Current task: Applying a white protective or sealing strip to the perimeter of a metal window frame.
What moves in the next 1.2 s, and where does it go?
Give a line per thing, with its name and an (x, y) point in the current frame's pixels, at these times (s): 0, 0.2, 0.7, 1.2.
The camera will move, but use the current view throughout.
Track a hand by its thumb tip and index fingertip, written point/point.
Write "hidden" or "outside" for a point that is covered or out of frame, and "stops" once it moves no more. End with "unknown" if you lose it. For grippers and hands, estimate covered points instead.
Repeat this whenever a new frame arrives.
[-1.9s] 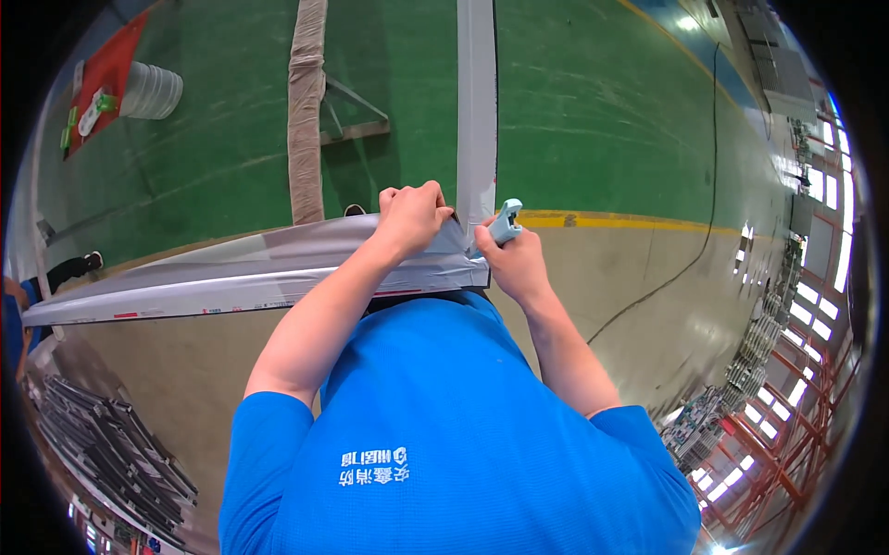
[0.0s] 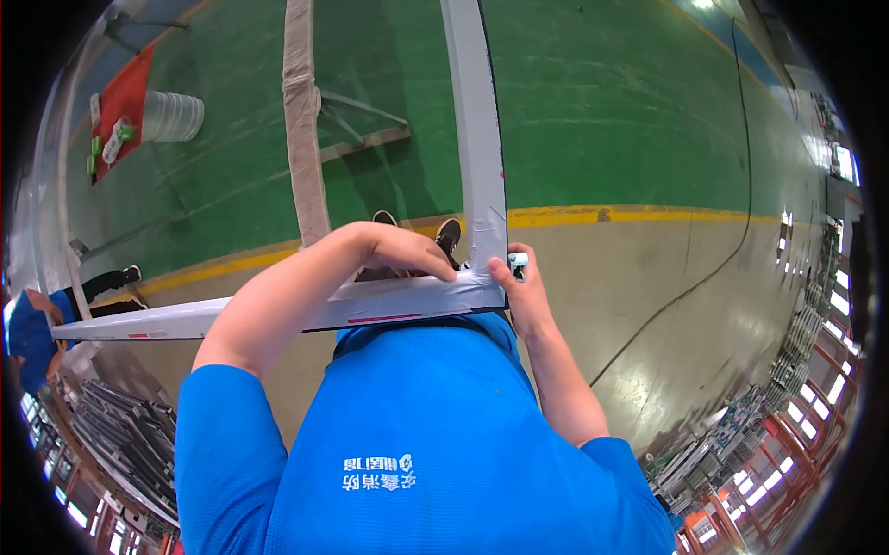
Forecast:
metal window frame: (485, 289) (482, 289) (491, 273) (476, 269)
light blue utility knife: (517, 264) (514, 260) (526, 244) (510, 220)
white protective film strip: (326, 308) (259, 317) (253, 310) (291, 296)
left hand: (458, 279)/(449, 276) (485, 305)/(461, 278) (366, 315)/(340, 284) (278, 296)/(220, 286)
right hand: (493, 261)/(503, 249) (497, 257)/(498, 249) (512, 240)/(505, 235) (512, 209)/(476, 218)

